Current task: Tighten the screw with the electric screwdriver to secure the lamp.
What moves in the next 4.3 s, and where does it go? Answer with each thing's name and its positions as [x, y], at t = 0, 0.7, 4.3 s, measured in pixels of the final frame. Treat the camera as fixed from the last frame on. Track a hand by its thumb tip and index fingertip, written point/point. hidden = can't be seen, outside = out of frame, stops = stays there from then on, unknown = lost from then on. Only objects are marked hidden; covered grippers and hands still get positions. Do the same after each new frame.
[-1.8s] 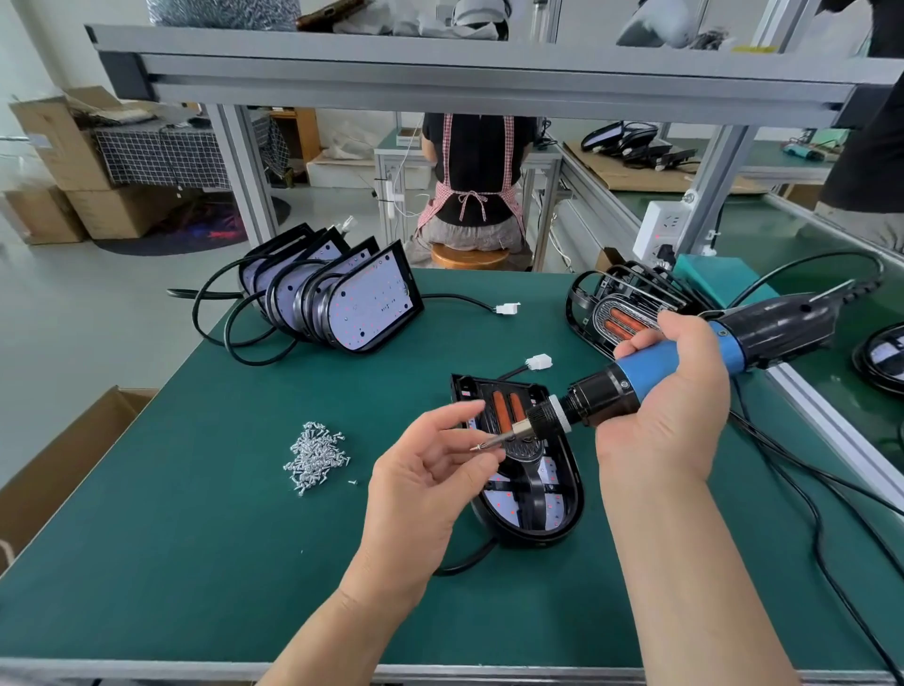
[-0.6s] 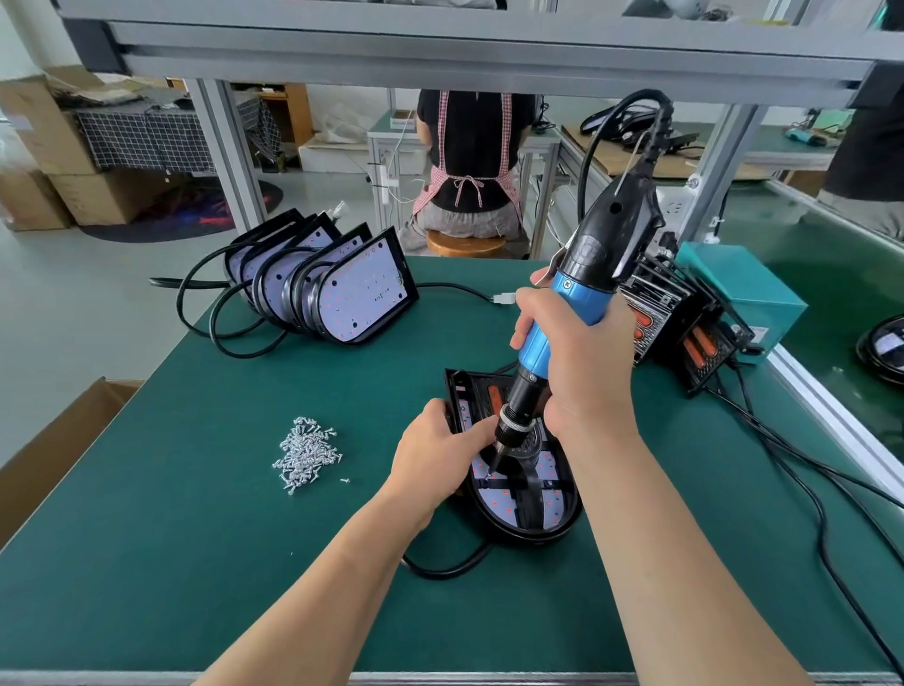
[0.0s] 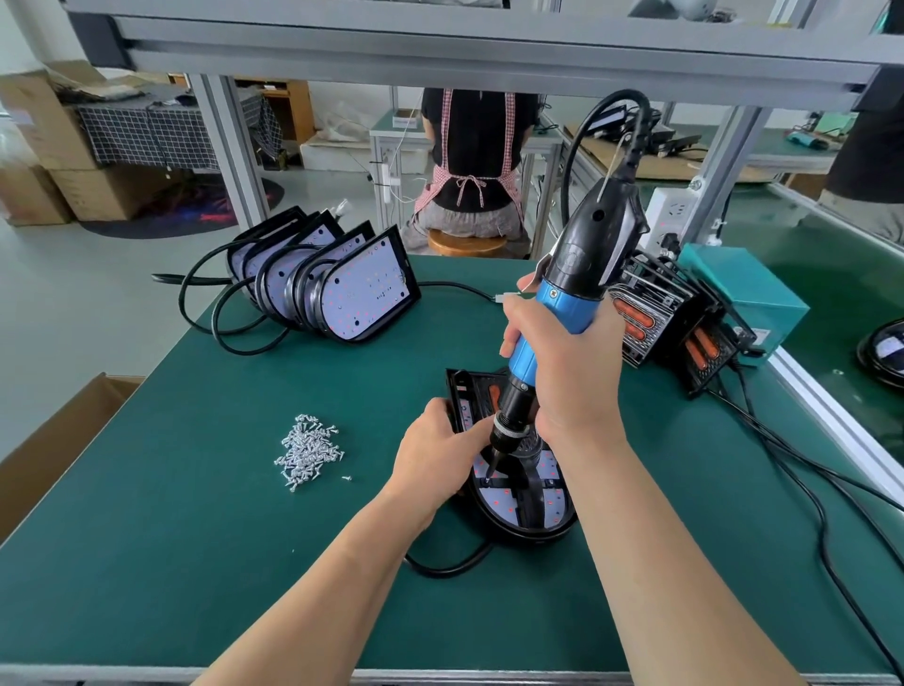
blue and black electric screwdriver: [565, 306] [549, 308] [671, 370]
left hand: [494, 413]/[466, 427] [487, 415]/[466, 427] [485, 454]/[473, 399]
right hand: [509, 302]/[523, 290] [494, 325]/[508, 318] [664, 327]/[674, 336]

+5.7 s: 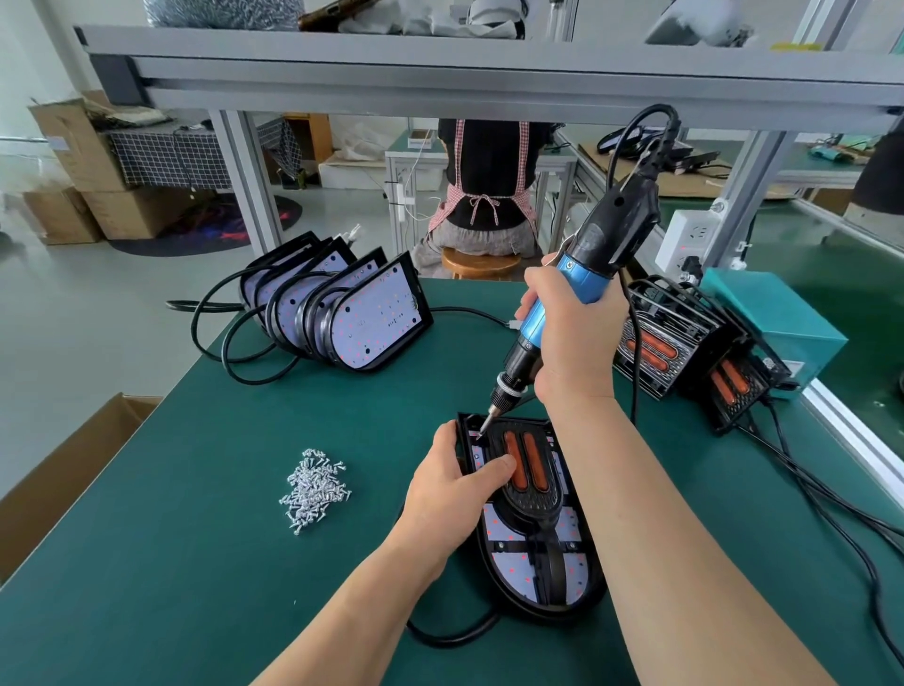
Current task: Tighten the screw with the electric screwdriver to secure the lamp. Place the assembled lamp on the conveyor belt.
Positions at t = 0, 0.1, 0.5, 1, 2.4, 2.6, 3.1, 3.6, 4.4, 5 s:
blue and black electric screwdriver: [576, 283] [576, 283] [551, 280] [549, 286] [648, 400] [621, 408] [606, 419] [606, 431] stops
assembled black lamp with orange strips: [533, 515] [532, 515] [531, 513] [530, 513] [537, 513] [538, 516] [534, 514] [514, 512] [508, 460] [880, 360]
left hand: [514, 460]/[495, 436] [513, 458]/[494, 432] [512, 458]/[496, 439] [511, 459]/[495, 439] [516, 457]/[483, 441] [522, 458]/[486, 443] [499, 445]/[460, 473] [457, 455]/[436, 455] [472, 438]/[509, 444] [495, 457]/[509, 452]
right hand: [528, 277]/[550, 274] [528, 277]/[548, 272] [503, 280]/[518, 277] [501, 295]/[518, 290] [608, 366]/[627, 381] [585, 393]/[613, 395] [590, 434]/[624, 400] [538, 518]/[538, 468] [507, 500]/[491, 443] [798, 415]/[792, 358]

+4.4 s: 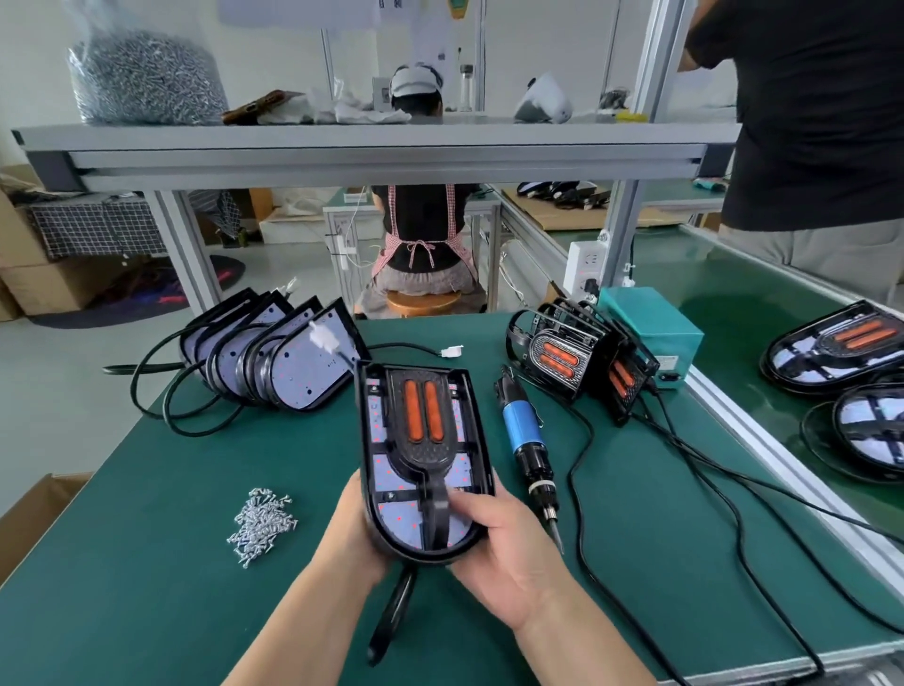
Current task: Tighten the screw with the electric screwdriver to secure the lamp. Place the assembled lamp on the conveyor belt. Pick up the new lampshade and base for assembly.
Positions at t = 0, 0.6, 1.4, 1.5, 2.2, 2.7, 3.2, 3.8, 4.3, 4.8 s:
assembled black lamp with orange strips: [424, 460] [775, 325] [894, 343] [878, 343] [750, 342] stops
lamp base with white LED board and cable: [311, 361] [311, 361] [311, 361] [311, 361] [311, 361] [311, 361] [311, 361] [323, 359] [381, 410] [423, 473]
left hand: [403, 453]/[435, 453] [431, 470]/[442, 463] [454, 475]/[464, 471] [454, 475]/[463, 470] [448, 475]/[457, 479] [442, 476]/[445, 486] [376, 425]/[372, 399] [286, 344]/[274, 342] [327, 417]/[325, 426] [391, 495]/[364, 518]
right hand: [431, 498]/[419, 454] [641, 391]/[640, 350] [793, 358]/[830, 367] [779, 372]/[817, 374] [672, 391]/[698, 379] [446, 450]/[457, 409] [431, 454]/[420, 441] [432, 458]/[417, 452] [437, 436]/[438, 420] [468, 471]/[448, 420]

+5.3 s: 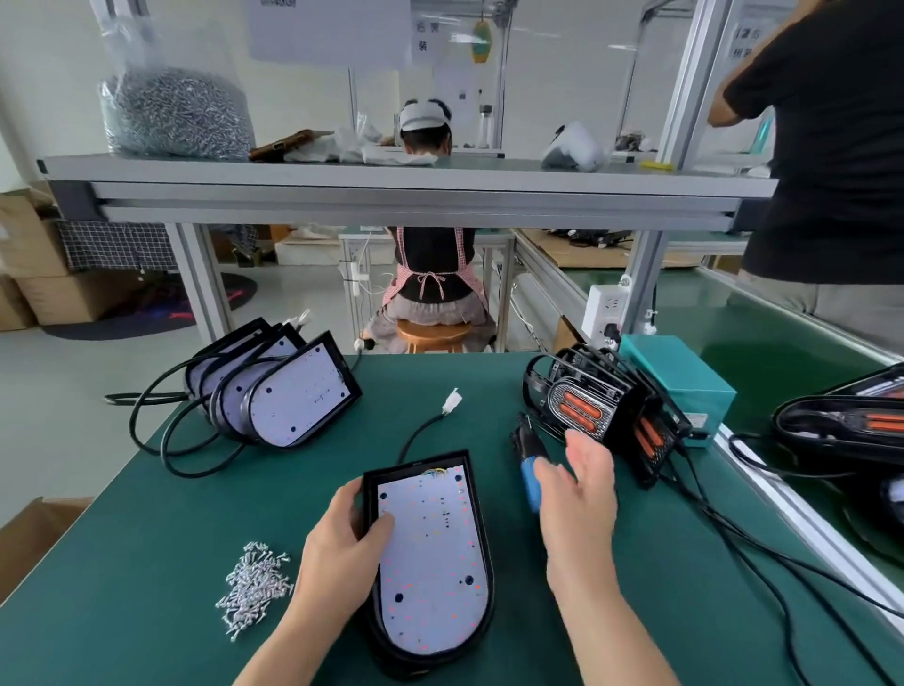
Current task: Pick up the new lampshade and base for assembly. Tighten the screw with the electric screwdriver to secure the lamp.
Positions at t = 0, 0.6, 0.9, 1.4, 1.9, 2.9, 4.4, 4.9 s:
blue and black electric screwdriver: [534, 481] [534, 481] [534, 481] [534, 481] [534, 481] [534, 481] [595, 495] [598, 482]
black lampshade frame with orange strips: [573, 406] [575, 402] [591, 410] [661, 384] [450, 479] [429, 546] stops
left hand: [391, 519]/[378, 477] [389, 517]/[380, 466] [388, 519]/[381, 468] [387, 511]/[372, 463] [380, 491]/[377, 468] [375, 491]/[400, 478] [288, 523]/[292, 527] [326, 509]/[330, 495]
right hand: [543, 463]/[558, 430] [586, 420]/[616, 422] [615, 432]/[621, 434] [721, 373]/[723, 367] [486, 405]/[458, 400] [439, 492]/[441, 460] [567, 450]/[558, 449] [577, 431]/[583, 442]

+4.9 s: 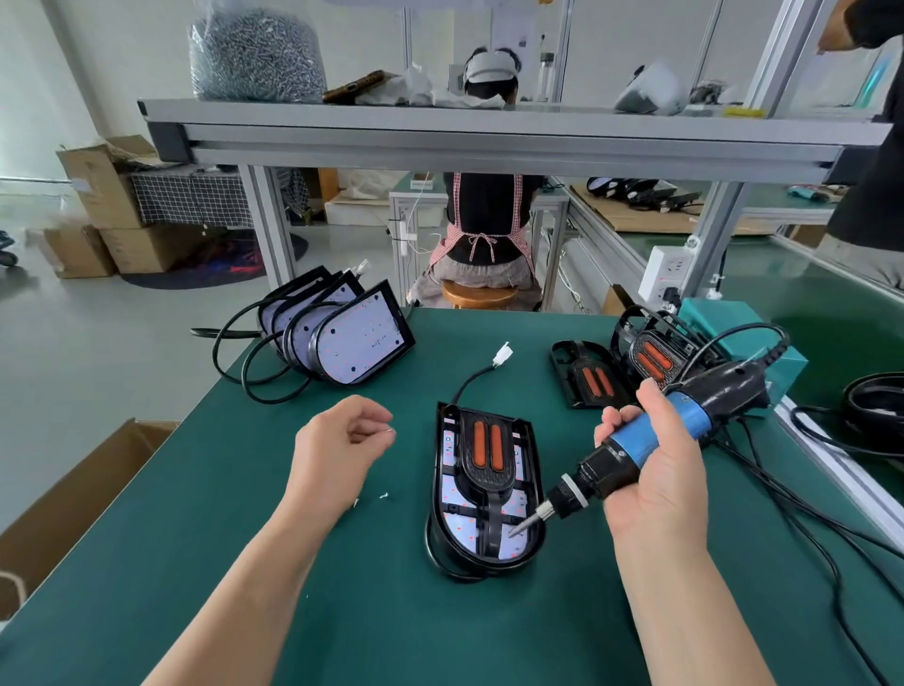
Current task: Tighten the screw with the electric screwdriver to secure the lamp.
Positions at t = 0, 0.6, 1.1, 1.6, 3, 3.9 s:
blue and black electric screwdriver: [653, 431] [674, 409] [671, 411] [671, 413] [587, 309] [585, 311]
left hand: [388, 436]/[392, 423] [489, 490]/[500, 482] [493, 488]/[504, 485] [509, 487]/[517, 466] [483, 459]/[464, 435] [479, 457]/[469, 436]
right hand: [636, 380]/[640, 393] [681, 345]/[658, 348] [667, 355]/[663, 368] [681, 373]/[669, 368] [549, 293]/[564, 296] [547, 305]/[561, 300]

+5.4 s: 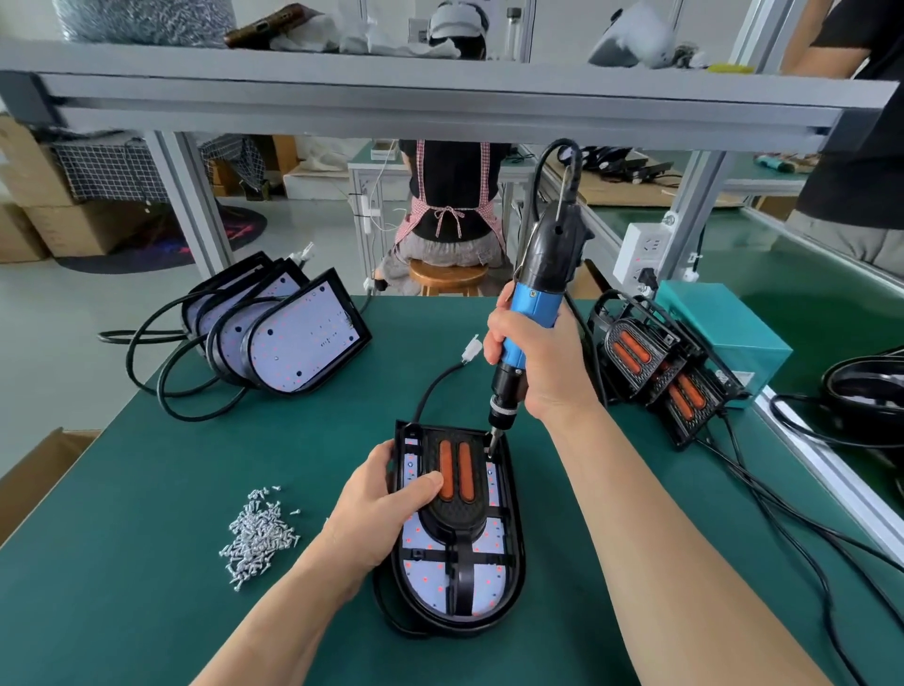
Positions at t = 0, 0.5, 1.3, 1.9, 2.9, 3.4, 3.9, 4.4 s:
blue and black electric screwdriver: [534, 306] [619, 295] [615, 470] [621, 471] [659, 442] [664, 443] [674, 448] [682, 454]
lamp base with white LED board and cable: [456, 525] [455, 526] [470, 540] stops
black lampshade frame with orange strips: [456, 506] [462, 514] [475, 559] stops
left hand: [437, 477]/[432, 452] [441, 481]/[434, 457] [334, 438]/[352, 443] [328, 498]/[325, 501] [466, 541]/[486, 526] [478, 550]/[498, 495] [480, 546]/[500, 494] [484, 550]/[512, 505]
right hand: [491, 320]/[503, 309] [577, 277]/[596, 271] [610, 416]/[593, 431] [622, 416]/[606, 428] [654, 378]/[651, 394] [656, 382]/[659, 398] [663, 384]/[667, 401] [672, 388]/[678, 401]

